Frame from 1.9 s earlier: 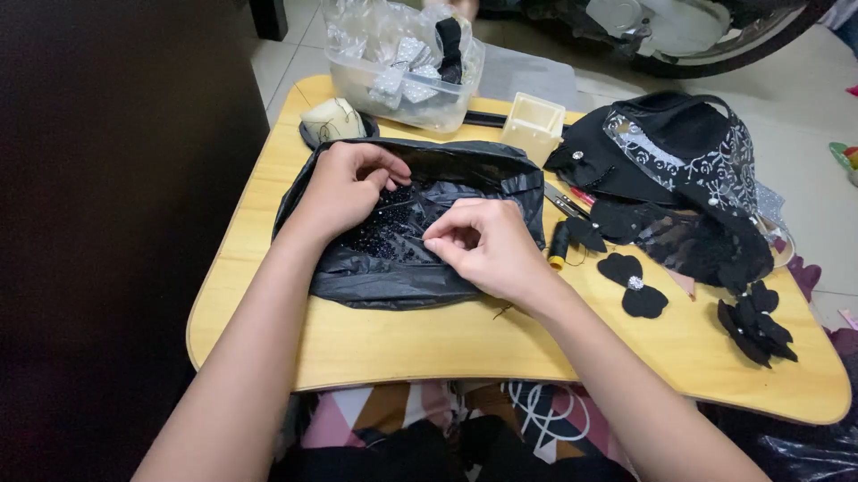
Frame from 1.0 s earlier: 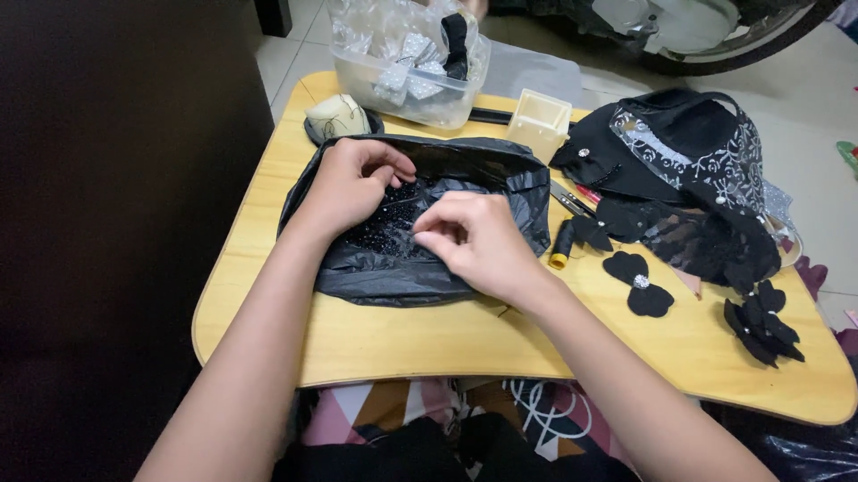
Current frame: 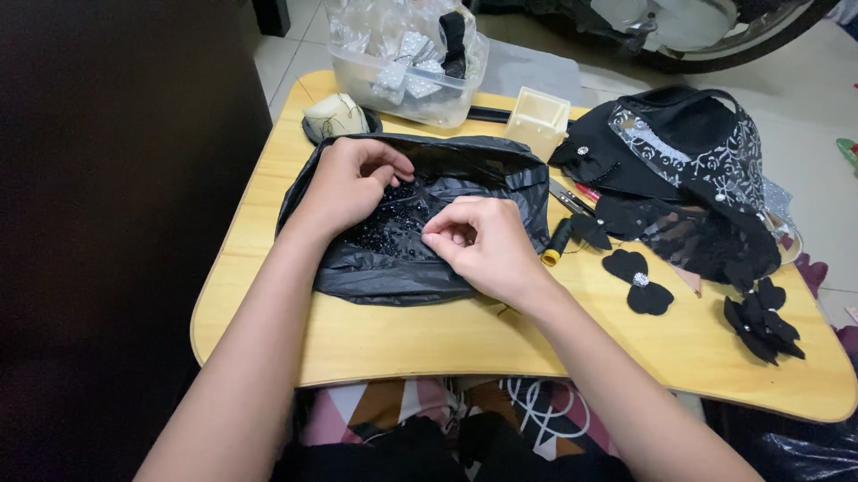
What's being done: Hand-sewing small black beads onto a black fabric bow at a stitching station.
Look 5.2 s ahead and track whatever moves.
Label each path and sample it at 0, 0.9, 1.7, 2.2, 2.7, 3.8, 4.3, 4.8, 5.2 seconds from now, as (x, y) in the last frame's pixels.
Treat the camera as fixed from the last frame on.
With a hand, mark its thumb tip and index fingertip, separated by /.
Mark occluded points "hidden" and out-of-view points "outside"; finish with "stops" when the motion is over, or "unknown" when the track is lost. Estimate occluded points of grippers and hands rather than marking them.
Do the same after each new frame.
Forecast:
sewing needle with black thread: (417, 233) (428, 206) (436, 201) (421, 227) (419, 229) (417, 232) (418, 229) (414, 231) (414, 222)
left hand: (388, 172)/(412, 169) (408, 195)/(415, 171) (422, 233)/(422, 170) (394, 177)/(409, 168) stops
right hand: (433, 236)/(423, 236) (442, 215)/(436, 209) (448, 208)/(445, 202) (437, 231)/(427, 229) (435, 231)/(423, 230) (433, 234)/(422, 233) (433, 231)/(423, 228) (430, 234)/(420, 230) (426, 221)/(411, 215)

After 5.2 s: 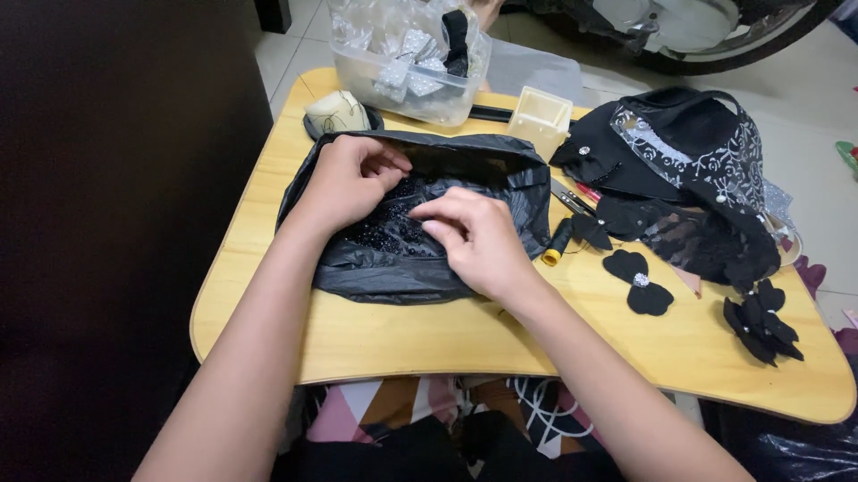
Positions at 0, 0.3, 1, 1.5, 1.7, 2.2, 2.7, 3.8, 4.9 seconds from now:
sewing needle with black thread: (414, 220) (427, 223) (424, 233) (421, 233) (418, 234) (426, 218) (421, 221) (419, 232) (504, 160)
left hand: (400, 175)/(409, 167) (401, 175)/(410, 166) (401, 176)/(409, 167) (402, 175)/(410, 166) (400, 176)/(408, 167) (401, 176)/(409, 168) (401, 177)/(409, 168) (401, 177)/(409, 168) (504, 161)/(510, 156)
right hand: (427, 219)/(411, 213) (443, 227)/(433, 225) (441, 235)/(428, 234) (438, 234)/(426, 234) (434, 234)/(424, 234) (439, 219)/(432, 218) (437, 224)/(430, 224) (431, 232)/(413, 225) (506, 169)/(498, 167)

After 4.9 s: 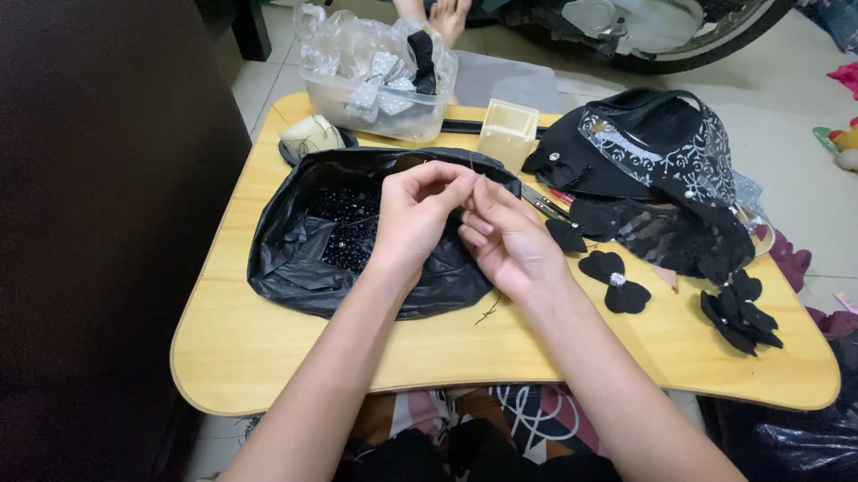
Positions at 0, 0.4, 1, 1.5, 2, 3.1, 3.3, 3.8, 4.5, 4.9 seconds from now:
black fabric bow with rhinestone: (567, 236) (567, 236) (533, 240) (420, 190) (415, 209) (485, 245) (488, 240) (493, 242) (491, 249) (491, 251)
sewing needle with black thread: (473, 171) (466, 168) (597, 143) (672, 154) hidden hidden hidden hidden hidden hidden
left hand: (473, 172)/(478, 167) (466, 172)/(474, 167) (491, 181)/(498, 190) (406, 113)/(417, 127) (437, 148)/(441, 165) (478, 217)/(487, 213) (471, 205)/(486, 203) (478, 207)/(488, 201) (489, 211)/(496, 201) (492, 215)/(492, 206)
right hand: (476, 180)/(468, 178) (465, 181)/(456, 164) (620, 143)/(597, 149) (694, 148)/(664, 158) (587, 152)/(587, 127) (492, 196)/(485, 194) (498, 197)/(494, 192) (510, 203)/(509, 198) (508, 215)/(508, 204) (508, 217)/(508, 207)

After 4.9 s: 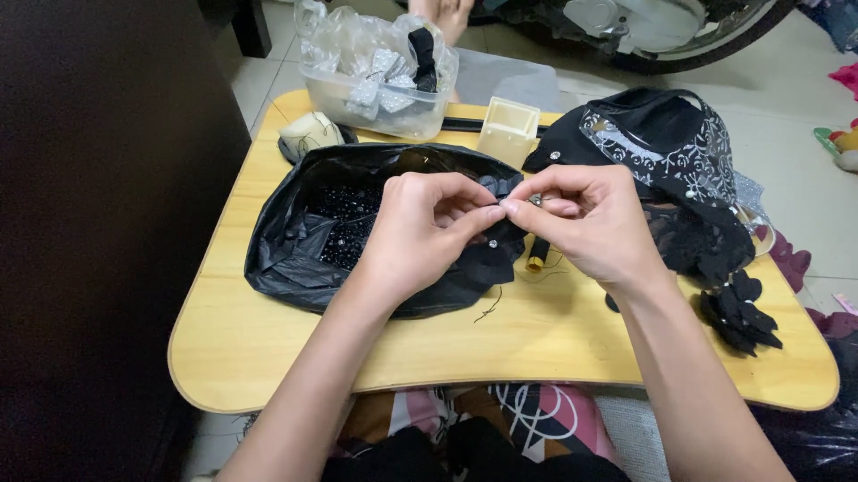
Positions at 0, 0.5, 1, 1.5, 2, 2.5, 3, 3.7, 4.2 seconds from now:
black fabric bow with rhinestone: (491, 249) (489, 248) (461, 238) (393, 207) (362, 189) (355, 188) (426, 200) (474, 196) (470, 196)
sewing needle with black thread: hidden hidden (502, 205) (533, 166) (624, 140) (590, 150) (544, 163) (473, 164) (471, 166)
left hand: (492, 213)/(492, 203) (485, 206)/(491, 202) (458, 198)/(464, 194) (377, 173)/(381, 170) (345, 155)/(345, 157) (336, 157)/(336, 156) (411, 158)/(417, 161) (453, 158)/(463, 159) (454, 154)/(461, 157)
right hand: (509, 215)/(508, 205) (510, 213)/(509, 201) (499, 206)/(496, 198) (538, 168)/(531, 162) (624, 137)/(620, 143) (689, 149)/(701, 159) (563, 152)/(549, 150) (485, 178)/(479, 169) (481, 176)/(474, 166)

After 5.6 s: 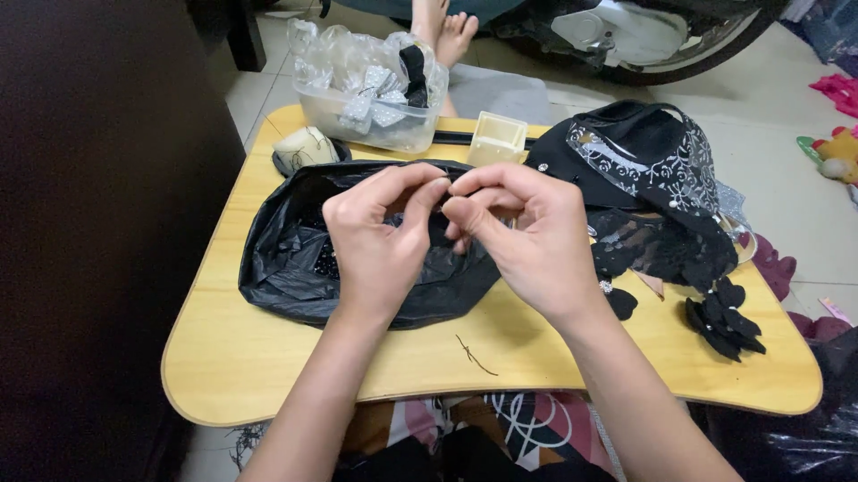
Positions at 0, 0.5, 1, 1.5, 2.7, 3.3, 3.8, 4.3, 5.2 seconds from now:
black fabric bow with rhinestone: (444, 217) (487, 209) (371, 197) (395, 227) (449, 233) (439, 236) (450, 244) (448, 245) (454, 241)
sewing needle with black thread: (449, 191) (484, 181) (649, 135) (518, 176) (470, 199) (483, 190) (471, 210) (468, 213) (471, 203)
left hand: (434, 172)/(445, 177) (482, 192)/(485, 188) (381, 162)/(380, 162) (407, 193)/(405, 193) (460, 202)/(453, 190) (453, 209)/(450, 201) (460, 222)/(458, 215) (459, 221)/(457, 215) (465, 216)/(465, 207)
right hand: (448, 199)/(445, 189) (484, 177)/(482, 170) (647, 138)/(639, 151) (522, 179)/(519, 175) (471, 213)/(473, 213) (495, 183)/(480, 185) (481, 194)/(475, 198) (475, 200)/(470, 205) (475, 204)/(474, 186)

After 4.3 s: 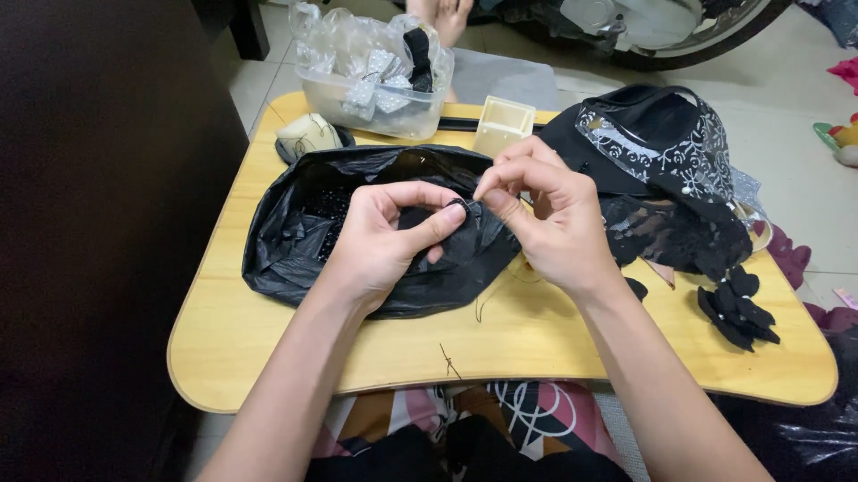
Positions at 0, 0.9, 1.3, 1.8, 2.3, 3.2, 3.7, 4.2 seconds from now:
black fabric bow with rhinestone: (452, 234) (458, 230) (432, 241) (389, 224) (331, 199) (438, 188) (435, 182) (430, 183)
sewing needle with black thread: (472, 201) (475, 191) (466, 191) (509, 160) (579, 127) (455, 169) (461, 158) (456, 160)
left hand: (463, 209)/(461, 204) (470, 205)/(470, 195) (440, 215)/(439, 202) (400, 194)/(399, 183) (347, 191)/(349, 180) (438, 172)/(435, 162) (442, 160)/(443, 159) (438, 158)/(441, 162)
right hand: (480, 187)/(475, 192) (479, 192)/(478, 173) (471, 189)/(469, 187) (516, 140)/(508, 149) (582, 122)/(579, 124) (455, 172)/(457, 173) (462, 157)/(463, 168) (456, 161)/(460, 172)

